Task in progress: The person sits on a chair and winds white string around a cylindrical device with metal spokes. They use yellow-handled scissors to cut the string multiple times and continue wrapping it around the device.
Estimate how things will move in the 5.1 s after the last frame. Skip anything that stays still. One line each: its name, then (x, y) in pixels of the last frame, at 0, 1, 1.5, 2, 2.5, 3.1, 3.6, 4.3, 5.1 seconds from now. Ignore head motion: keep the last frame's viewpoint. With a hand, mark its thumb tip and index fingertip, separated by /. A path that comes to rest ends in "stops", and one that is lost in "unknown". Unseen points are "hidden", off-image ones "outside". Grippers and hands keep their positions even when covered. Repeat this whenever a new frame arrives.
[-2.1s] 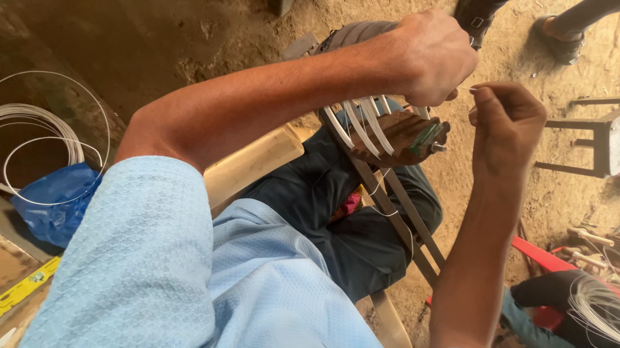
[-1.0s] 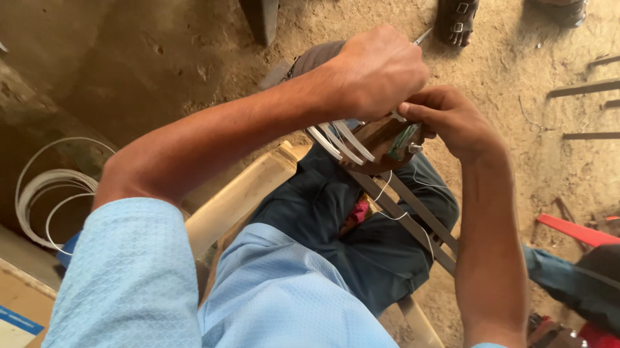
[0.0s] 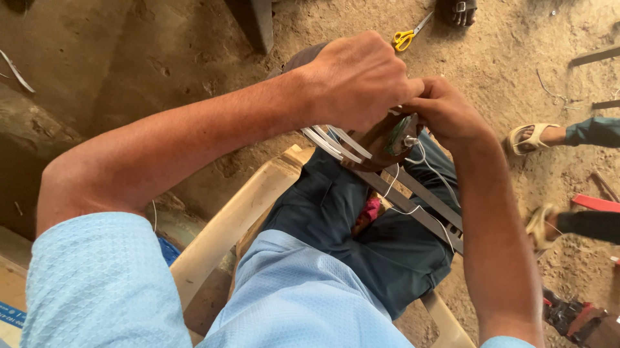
thin white string: (395, 178) (385, 178) (392, 177) (411, 179) (410, 178) (407, 175) (414, 172) (445, 163) (406, 169)
cylindrical winding device with long metal bars: (384, 143) (378, 139) (381, 140) (388, 147) (385, 147) (388, 148) (390, 144) (395, 149) (382, 143)
left hand: (375, 93)/(388, 86) (385, 75)/(394, 38) (370, 93)/(381, 81) (374, 109)/(363, 111) (381, 103)/(390, 98) (399, 107)/(412, 100) (387, 105)/(391, 99) (403, 78)/(408, 75) (375, 84)/(436, 43)
right hand: (397, 100)/(393, 105) (404, 85)/(394, 89) (402, 91)/(394, 99) (410, 92)/(410, 108) (401, 99)/(396, 108) (403, 100)/(389, 102) (405, 101)/(390, 93) (425, 105)/(419, 119) (396, 91)/(385, 91)

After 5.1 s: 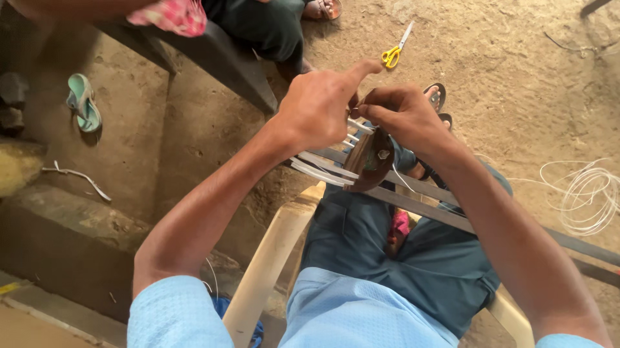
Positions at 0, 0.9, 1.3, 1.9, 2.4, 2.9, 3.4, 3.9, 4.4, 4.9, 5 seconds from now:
thin white string: (399, 176) (469, 165) (427, 171) (420, 167) (473, 169) (477, 169) (419, 174) (500, 167) (488, 171) (409, 157) (400, 157)
cylindrical winding device with long metal bars: (368, 159) (371, 167) (379, 161) (376, 159) (371, 164) (364, 167) (353, 151) (360, 164) (352, 164) (369, 162) (366, 162)
left hand: (341, 114)/(378, 63) (344, 117)/(371, 73) (350, 103)/(376, 74) (352, 112)/(357, 102) (359, 111)/(360, 101) (340, 98)/(342, 96) (310, 89)/(308, 93) (345, 99)/(337, 91) (332, 88)/(330, 87) (345, 100)/(343, 94) (345, 100)/(343, 95)
right hand: (366, 111)/(358, 114) (360, 108)/(367, 93) (364, 117)/(359, 110) (358, 111)/(351, 113) (337, 108)/(331, 111) (372, 124)/(355, 115) (384, 118)/(361, 115) (349, 122)/(344, 120) (338, 128)/(334, 125) (354, 107)/(341, 106) (352, 107)/(341, 106)

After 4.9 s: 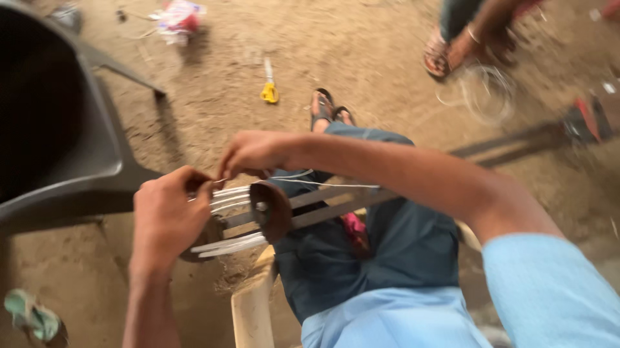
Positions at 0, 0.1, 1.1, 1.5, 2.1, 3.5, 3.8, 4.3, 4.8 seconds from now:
thin white string: (300, 181) (293, 186) (302, 188) (304, 187) (311, 190) (305, 184) (303, 191) (299, 188) (301, 184)
cylindrical winding device with long metal bars: (269, 211) (267, 213) (275, 198) stops
left hand: (209, 184)/(207, 179) (209, 185)/(207, 180) (213, 177)/(215, 167) (219, 180)/(219, 180) (221, 178)/(216, 179) (222, 177)/(217, 175) (220, 182)/(217, 175) (223, 182)/(217, 179) (227, 178)/(225, 176)
right hand: (229, 177)/(221, 182) (228, 178)/(222, 181) (231, 172)/(230, 169) (234, 167)/(236, 167) (230, 168)/(234, 165) (241, 168)/(244, 170) (240, 165)/(244, 168) (237, 160)/(243, 166) (238, 160)/(244, 165)

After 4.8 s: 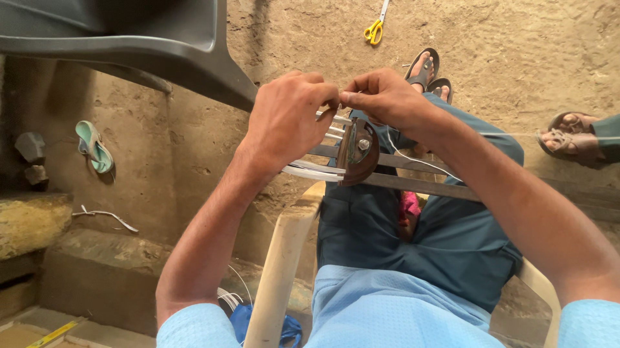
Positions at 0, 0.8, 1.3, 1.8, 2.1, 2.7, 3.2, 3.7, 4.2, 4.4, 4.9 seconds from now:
thin white string: (397, 151) (402, 153) (402, 153) (399, 150) (403, 151) (410, 155) (328, 92) (393, 159) (308, 139) (326, 134) (336, 149)
left hand: (332, 111)/(331, 107) (323, 118)/(316, 110) (323, 119)/(327, 97) (324, 112)/(326, 110) (321, 115)/(319, 113) (320, 117)/(312, 111) (324, 110)/(332, 97) (302, 100)/(303, 94) (287, 96)/(285, 92) (281, 80)/(277, 78) (293, 82)/(291, 78)
right hand: (343, 97)/(342, 105) (346, 110)/(341, 103) (348, 113)/(346, 110) (360, 114)/(354, 110) (373, 105)/(360, 101) (385, 118)/(371, 118) unknown

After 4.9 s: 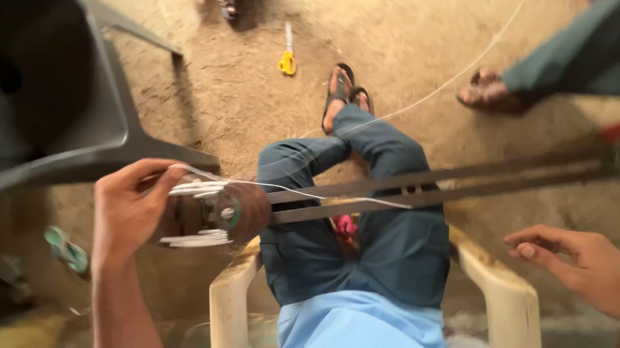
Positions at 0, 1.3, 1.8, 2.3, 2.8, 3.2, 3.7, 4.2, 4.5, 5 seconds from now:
yellow-handled scissors: (288, 54) (288, 54) (288, 54) (309, 48) (319, 61) (325, 73) (324, 79) (341, 33) (267, 239) (178, 250)
thin white string: (281, 188) (308, 251) (389, 228) (389, 228) hidden hidden hidden (347, 156) (348, 165) (345, 170)
cylindrical winding device with long metal bars: (240, 211) (249, 191) (272, 196) stops
left hand: (179, 169)/(179, 164) (181, 193)/(196, 187) (257, 76)/(263, 77) (307, 56)/(309, 60) unknown
right hand: (515, 243)/(511, 241) (316, 94)/(322, 84) (314, 108)/(316, 97) (315, 94)/(316, 83) (323, 103)/(324, 101) (328, 116)/(328, 105) (334, 102)/(338, 87) (374, 53)/(361, 18) (394, 228)/(353, 175) (304, 221)/(278, 177)

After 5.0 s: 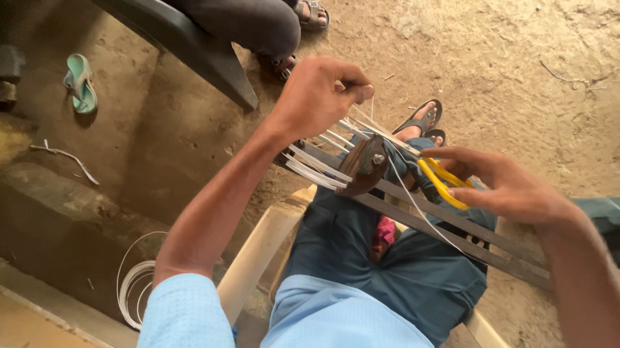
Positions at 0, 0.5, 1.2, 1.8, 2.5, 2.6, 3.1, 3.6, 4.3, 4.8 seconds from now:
yellow-handled scissors: (417, 157) (476, 179) (408, 137) (408, 138) (425, 137) (442, 133) (394, 92) (383, 110) (385, 111) (500, 199)
thin white string: (402, 184) (411, 175) (405, 173) (415, 173) (429, 171) (435, 164) (440, 173) (434, 179) (438, 182) (448, 190)
left hand: (371, 92)/(370, 85) (369, 88)/(367, 82) (376, 88)/(373, 82) (377, 86)/(374, 83) (377, 77)/(376, 70) (374, 78)/(371, 71) (381, 87)/(376, 79) stops
right hand: (451, 200)/(426, 155) (504, 225)/(474, 166) (429, 173)/(414, 127) (426, 169)/(406, 127) (451, 169)/(430, 130) (464, 170)/(444, 130) (402, 124)/(390, 121) (368, 133)/(376, 128) (379, 135)/(384, 133) (533, 241)/(515, 222)

